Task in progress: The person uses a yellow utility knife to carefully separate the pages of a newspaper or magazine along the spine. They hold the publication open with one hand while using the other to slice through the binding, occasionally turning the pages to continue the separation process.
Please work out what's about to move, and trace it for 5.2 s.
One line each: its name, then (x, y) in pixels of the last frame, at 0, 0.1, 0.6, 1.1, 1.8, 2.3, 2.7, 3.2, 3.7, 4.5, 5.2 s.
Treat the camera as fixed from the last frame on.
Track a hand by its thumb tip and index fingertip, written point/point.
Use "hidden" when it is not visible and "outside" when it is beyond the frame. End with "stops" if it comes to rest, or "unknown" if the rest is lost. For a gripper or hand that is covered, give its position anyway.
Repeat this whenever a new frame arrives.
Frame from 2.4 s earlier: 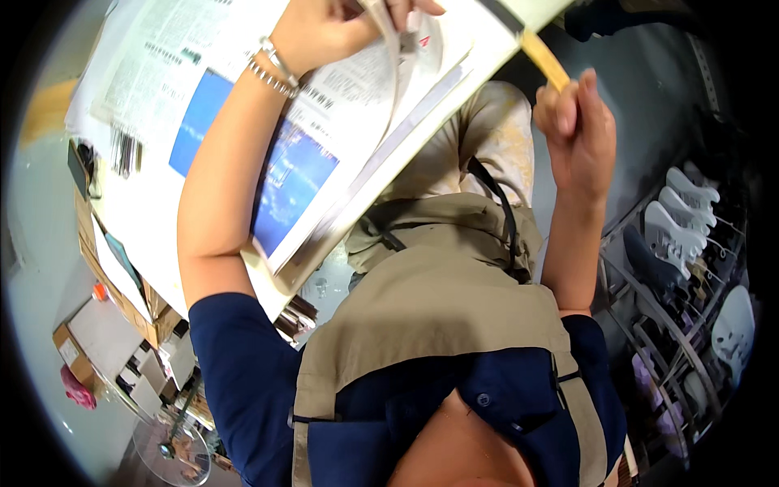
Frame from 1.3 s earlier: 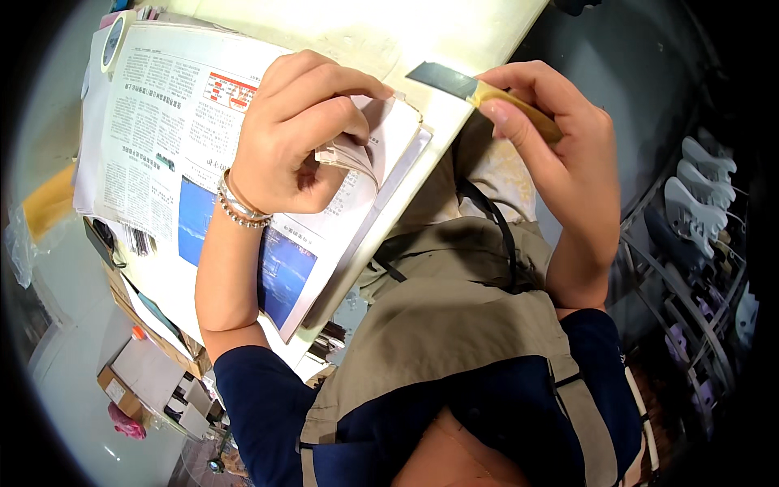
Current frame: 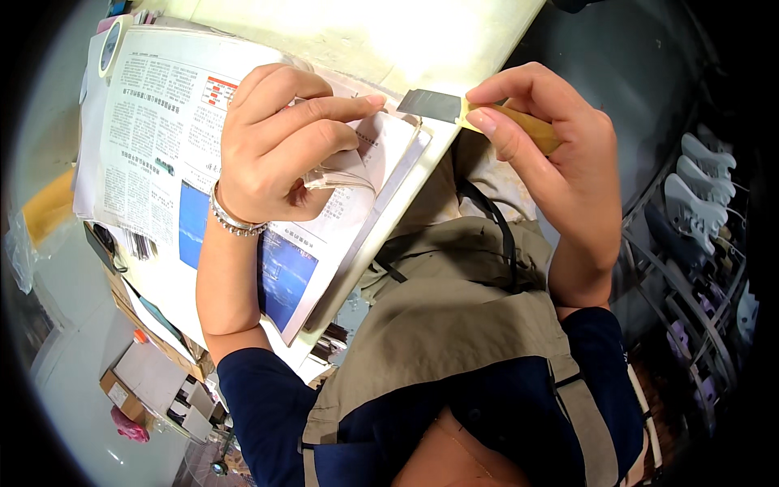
yellow utility knife: (477, 113) (479, 118) (479, 120) (480, 121) (481, 120) (481, 121) (478, 123) (435, 110) (453, 106) (351, 253) (398, 292)
bound stack of newspapers: (213, 158) (213, 158) (214, 158) (214, 159) hidden hidden (212, 161) (216, 163) (199, 180) (270, 227) (280, 215)
right hand: (478, 114)/(481, 108) (483, 115)/(485, 110) (484, 117)/(486, 112) (484, 117)/(487, 111) (485, 118)/(487, 108) (484, 118)/(489, 110) (480, 121)/(485, 115) (429, 104)/(423, 112) (450, 97)/(446, 95) (348, 252)/(350, 246) (403, 288)/(393, 283)

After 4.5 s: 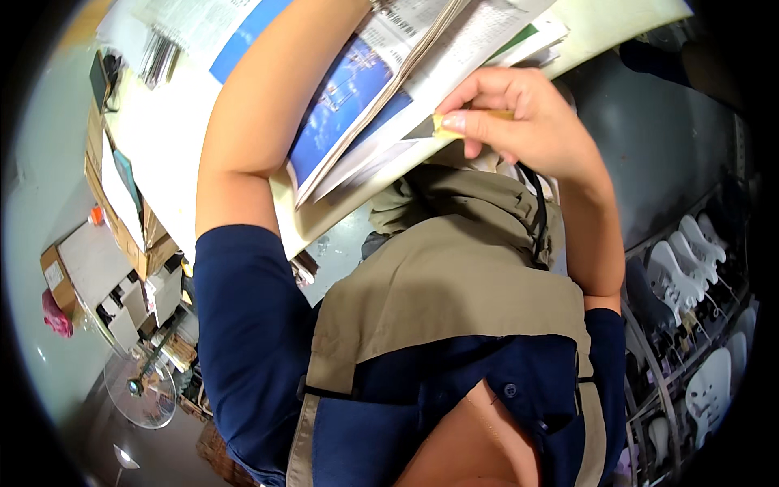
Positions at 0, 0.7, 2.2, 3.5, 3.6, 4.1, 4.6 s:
yellow utility knife: (443, 125) (486, 181) (594, 73) (579, 19) (571, 14) (566, 18) (546, 4)
bound stack of newspapers: (347, 73) (374, 60) outside outside stops
left hand: outside outside (460, 19)/(504, 8) (478, 23)/(498, 13) (481, 23)/(500, 13) (473, 18)/(499, 3) (473, 19)/(501, 3)
right hand: (446, 119)/(440, 120) (496, 176)/(482, 170) (602, 76)/(602, 68) (529, 32)/(540, 36) (526, 30)/(535, 35) (515, 32)/(535, 42) (509, 17)/(541, 32)

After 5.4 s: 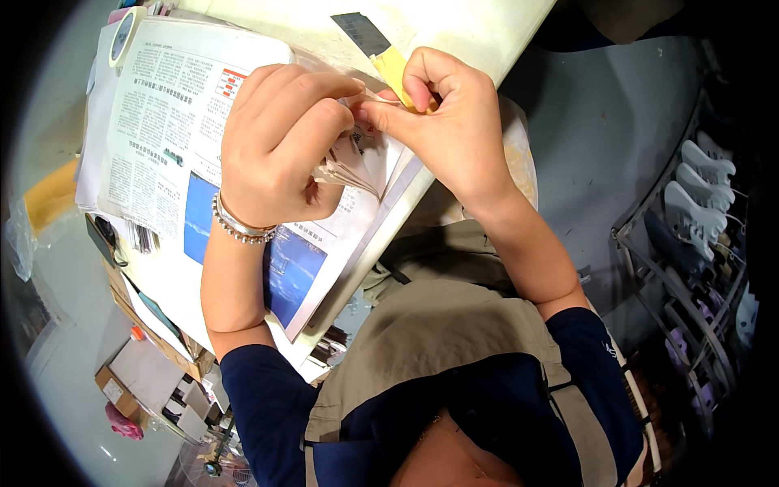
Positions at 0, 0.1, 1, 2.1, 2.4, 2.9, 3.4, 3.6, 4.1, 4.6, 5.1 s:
yellow utility knife: (392, 68) (396, 65) (471, 65) (458, 78) (459, 76) (458, 84) (477, 79) (463, 96) (424, 151) (344, 269) (340, 323)
bound stack of newspapers: (215, 151) (216, 150) (231, 151) (233, 156) (229, 159) (230, 160) (232, 161) (231, 159) (224, 171) (285, 215) (286, 212)
left hand: (329, 147)/(334, 128) (329, 148)/(336, 126) (347, 146)/(372, 112) (350, 134)/(382, 106) (347, 125)/(401, 91) (349, 117)/(397, 91) (347, 113)/(381, 94) (350, 106)/(386, 89) (350, 103)/(375, 95) (337, 56)/(322, 58) (326, 64)/(315, 68)
right hand: (359, 111)/(412, 109) (374, 106)/(407, 103) (475, 44)/(477, 57) (451, 61)/(448, 76) (460, 57)/(451, 69) (460, 67)/(450, 79) (487, 58)/(472, 65) (462, 72)/(448, 79) (427, 132)/(418, 139) (345, 262)/(348, 263) (338, 317)/(342, 316)

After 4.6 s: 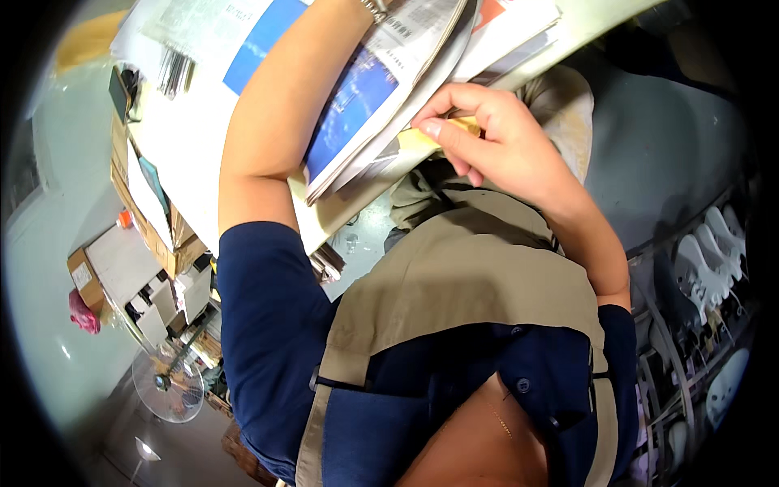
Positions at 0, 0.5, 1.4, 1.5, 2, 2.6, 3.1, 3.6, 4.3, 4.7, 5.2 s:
yellow utility knife: (416, 138) (384, 204) (606, 62) (605, 60) (602, 55) (599, 55) (608, 54) (592, 18) (555, 33) (473, 95) (344, 213)
bound stack of newspapers: (365, 67) (368, 64) outside outside outside outside outside outside outside (370, 58) (362, 72)
left hand: outside outside (457, 4)/outside (457, 14)/(483, 1) (459, 13)/(477, 1) (461, 17)/(472, 1) (460, 18)/(473, 3) (462, 8)/outside outside outside outside
right hand: (424, 126)/(420, 135) (387, 193)/(387, 199) (626, 65)/(614, 59) (624, 64)/(615, 60) (619, 61)/(613, 55) (617, 58)/(610, 53) (626, 59)/(619, 54) outside/(586, 9) (558, 15)/(546, 25) (482, 78)/(473, 88) (344, 206)/(346, 209)

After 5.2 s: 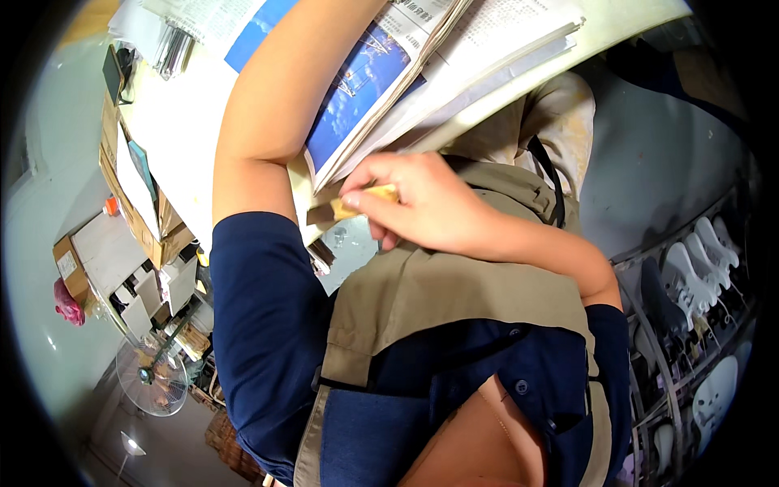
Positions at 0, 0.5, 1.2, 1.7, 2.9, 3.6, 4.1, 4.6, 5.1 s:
yellow utility knife: (346, 206) (634, 76) (609, 65) (624, 69) (623, 75) (621, 73) (622, 68) (617, 52) (610, 50)
bound stack of newspapers: (371, 61) outside outside outside outside outside outside outside outside
left hand: outside outside (472, 3)/outside (471, 10)/outside (489, 12)/outside (487, 12)/outside (466, 2)/(507, 1) (467, 3)/(508, 2) (471, 13)/outside
right hand: (347, 199)/(348, 202) (654, 87)/(641, 77) (625, 70)/(617, 66) (642, 75)/(635, 69) (638, 82)/(634, 76) (636, 81)/(631, 72) (639, 74)/(632, 66) (632, 53)/(623, 48) (626, 52)/(618, 48)

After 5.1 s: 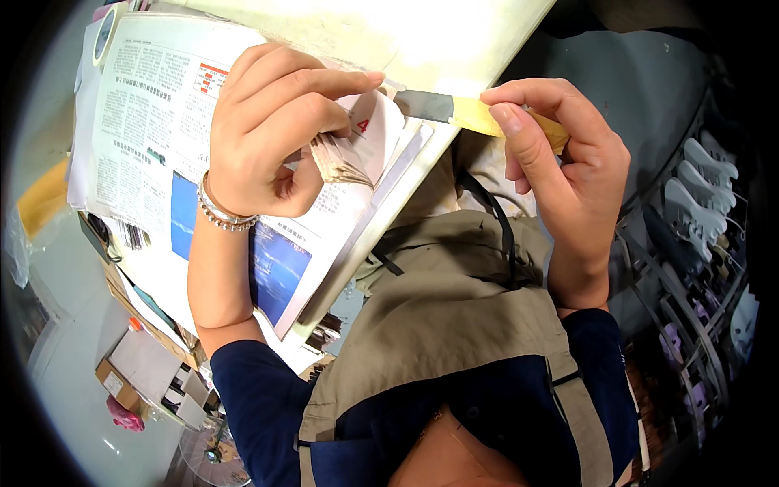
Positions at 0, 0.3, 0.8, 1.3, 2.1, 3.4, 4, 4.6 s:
yellow utility knife: (475, 114) (475, 118) (475, 119) (473, 54) (420, 21) (438, 81) (448, 88) (436, 113)
bound stack of newspapers: (203, 149) (204, 148) (200, 146) (199, 147) (191, 156) (201, 159) (205, 170) (211, 170)
left hand: (313, 156)/(314, 128) (319, 156)/(317, 127) (326, 159)/(314, 126) (323, 150)/(317, 130) (309, 147)/(314, 132) (323, 128)/(350, 108) (327, 122)/(356, 96) (330, 109)/(367, 93)
right hand: (497, 107)/(489, 99) (498, 110)/(487, 104) (496, 112)/(487, 104) (414, 142)/(417, 97) (373, 105)/(408, 78) (426, 54)/(425, 75) (449, 66)/(441, 77) (434, 93)/(428, 104)

